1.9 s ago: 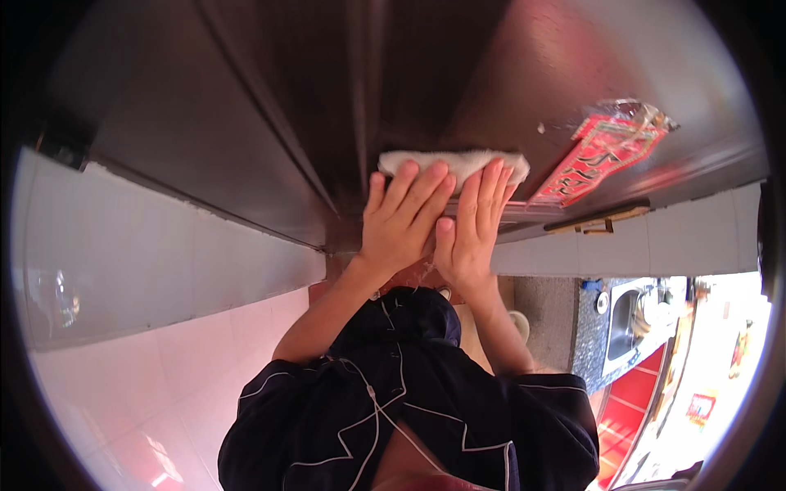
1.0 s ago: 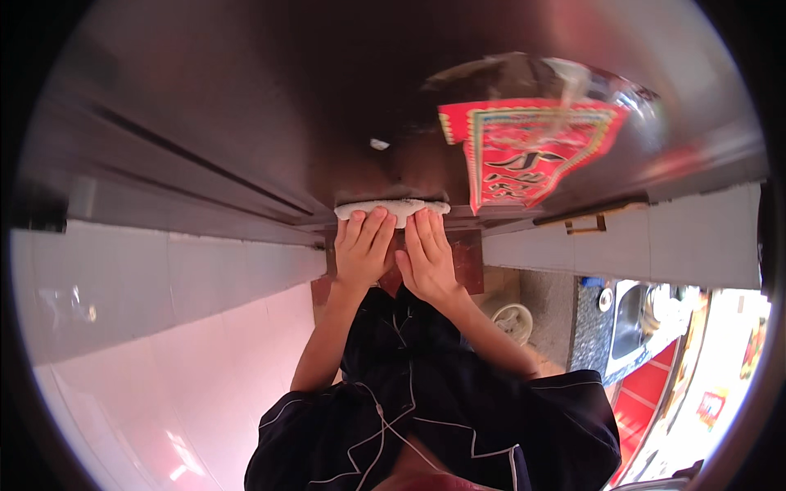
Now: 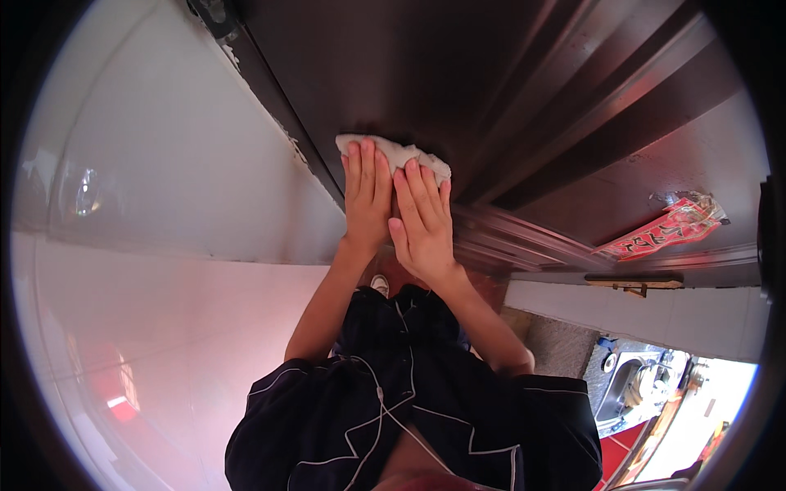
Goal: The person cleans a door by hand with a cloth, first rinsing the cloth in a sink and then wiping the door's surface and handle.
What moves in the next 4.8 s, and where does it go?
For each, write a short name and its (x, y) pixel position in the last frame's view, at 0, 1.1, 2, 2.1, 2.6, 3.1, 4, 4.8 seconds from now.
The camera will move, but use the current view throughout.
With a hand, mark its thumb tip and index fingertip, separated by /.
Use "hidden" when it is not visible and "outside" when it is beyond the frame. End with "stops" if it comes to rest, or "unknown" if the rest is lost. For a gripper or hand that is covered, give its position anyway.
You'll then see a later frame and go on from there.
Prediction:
white cleaning cloth: (395, 156) (366, 182) (390, 192) (399, 187) (441, 209) (484, 221) (580, 252) (485, 233)
left hand: (397, 184)/(378, 152) (367, 201)/(353, 177) (389, 210)/(387, 192) (396, 207)/(394, 187) (427, 230)/(437, 213) (466, 244)/(480, 223) (556, 275)/(580, 256) (460, 247)/(480, 232)
right hand: (393, 219)/(399, 178) (373, 223)/(371, 191) (388, 232)/(397, 202) (394, 229)/(405, 196) (437, 237)/(448, 216) (485, 255)/(494, 231) (575, 284)/(586, 264) (487, 269)/(493, 244)

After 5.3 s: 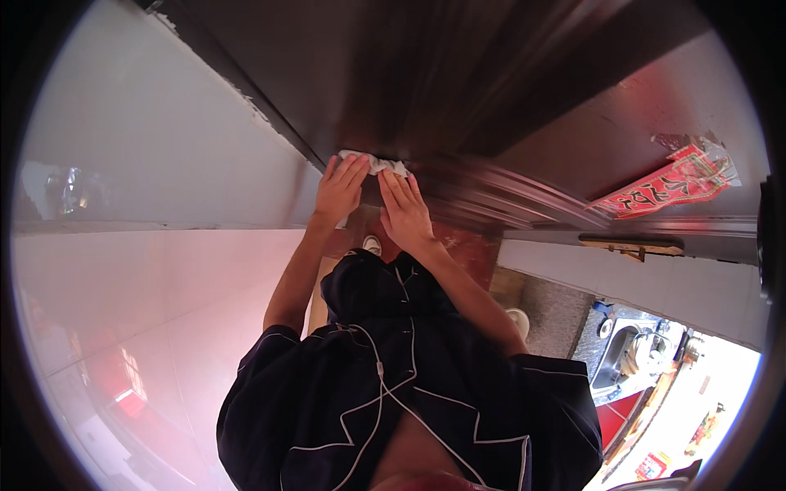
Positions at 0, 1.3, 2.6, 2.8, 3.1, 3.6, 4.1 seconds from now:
white cleaning cloth: (375, 164) (400, 166) (586, 222) (582, 224) (603, 222) (574, 231) (578, 248)
left hand: (356, 184)/(367, 162) (401, 193)/(397, 166) (566, 238)/(585, 228) (559, 236)/(579, 228) (584, 238)/(602, 224) (557, 234)/(574, 229) (570, 264)/(585, 260)
right hand: (387, 207)/(384, 174) (389, 206)/(406, 175) (582, 245)/(590, 232) (578, 247)/(586, 233) (593, 245)/(605, 229) (567, 242)/(572, 231) (580, 264)/(577, 261)

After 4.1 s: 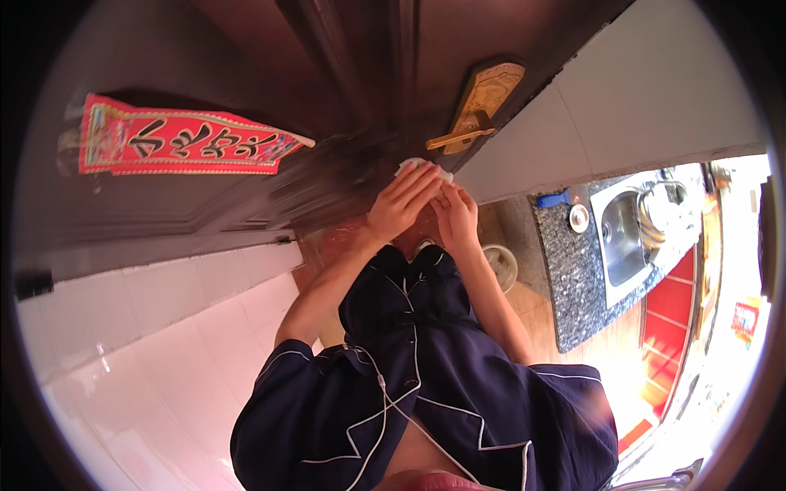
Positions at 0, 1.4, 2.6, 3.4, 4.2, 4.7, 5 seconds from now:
white cleaning cloth: (425, 169) (466, 153) (480, 136) (470, 126) (465, 133) (471, 127) (463, 131)
left hand: (422, 195)/(437, 177) (459, 156)/(468, 138) (432, 158)/(422, 141) (434, 154)/(427, 144) (433, 155)/(425, 149) stops
right hand: (447, 182)/(444, 181) (478, 149)/(476, 134) (485, 141)/(486, 129) (467, 148)/(461, 138) (472, 156)/(468, 137) stops

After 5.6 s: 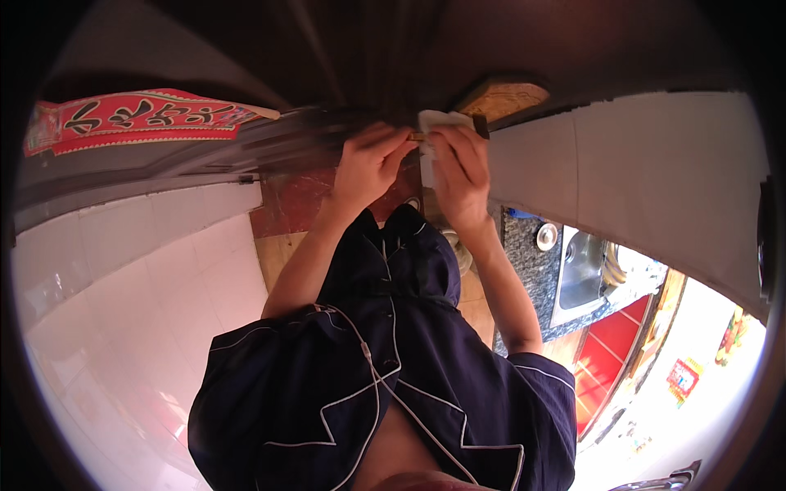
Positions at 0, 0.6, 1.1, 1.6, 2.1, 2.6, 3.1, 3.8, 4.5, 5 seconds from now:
white cleaning cloth: (440, 128) (437, 127) (446, 128) (440, 126) (430, 123) (428, 125) (490, 139) (495, 139) (438, 127) (433, 131)
right hand: (444, 150)/(437, 134) (454, 153)/(445, 136) (451, 151)/(445, 134) (449, 151)/(443, 133) (454, 154)/(444, 137) (454, 159)/(445, 139) (497, 161)/(498, 140) (490, 166)/(496, 146) (429, 159)/(425, 139) (431, 172)/(429, 152)

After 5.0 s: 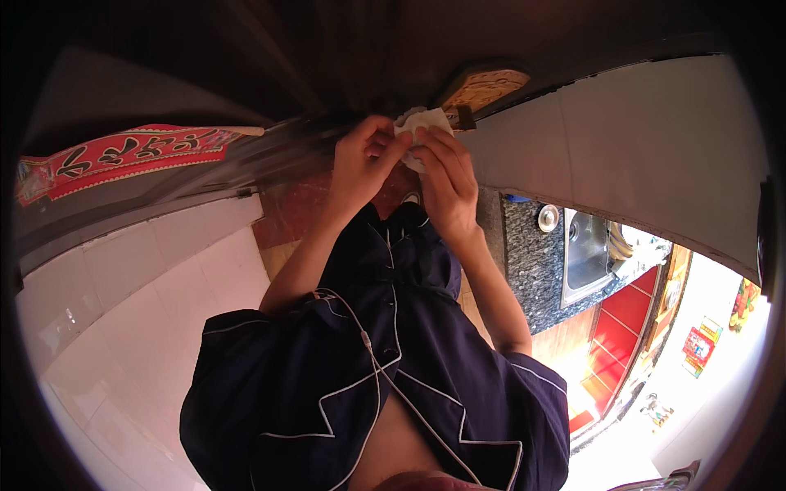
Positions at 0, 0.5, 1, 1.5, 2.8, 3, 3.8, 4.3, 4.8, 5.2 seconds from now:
white cleaning cloth: (421, 126) (432, 121) (442, 126) (420, 127) (413, 123) (403, 124) (430, 165) (443, 130) (407, 137) (456, 160)
left hand: (403, 137)/(398, 132) (419, 131)/(409, 126) (427, 139)/(422, 130) (410, 138)/(402, 130) (396, 137)/(391, 130) (391, 137)/(386, 130) (396, 166)/(388, 163) (393, 148)/(385, 127) (373, 146)/(375, 132) (378, 150)/(381, 134)
right hand: (424, 168)/(418, 148) (442, 159)/(434, 141) (449, 157)/(446, 139) (437, 157)/(430, 142) (424, 155)/(418, 138) (419, 158)/(412, 140) (444, 191)/(441, 180) (455, 149)/(452, 136) (414, 155)/(415, 141) (474, 157)/(479, 137)

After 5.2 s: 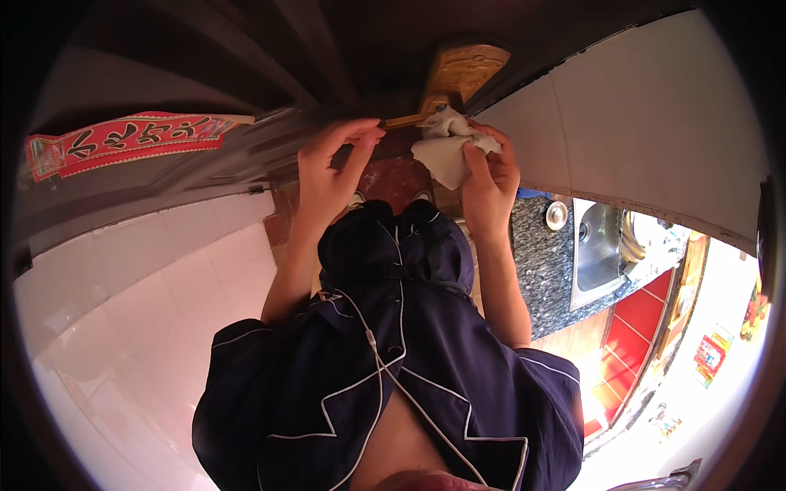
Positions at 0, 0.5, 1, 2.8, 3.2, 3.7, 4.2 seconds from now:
white cleaning cloth: (451, 147) (421, 165) (486, 135) (449, 106) (333, 194) (267, 210) (193, 164)
left hand: (371, 137)/(374, 121) (400, 143)/(398, 129) (378, 147)/(378, 138) (429, 111)/(433, 101) (322, 196)/(301, 194) (265, 219)/(253, 210) (189, 172)/(187, 168)
right hand: (469, 144)/(474, 124) (437, 167)/(443, 148) (486, 147)/(499, 136) (451, 115)/(459, 95) (351, 193)/(347, 179) (274, 206)/(276, 195) (201, 173)/(194, 163)

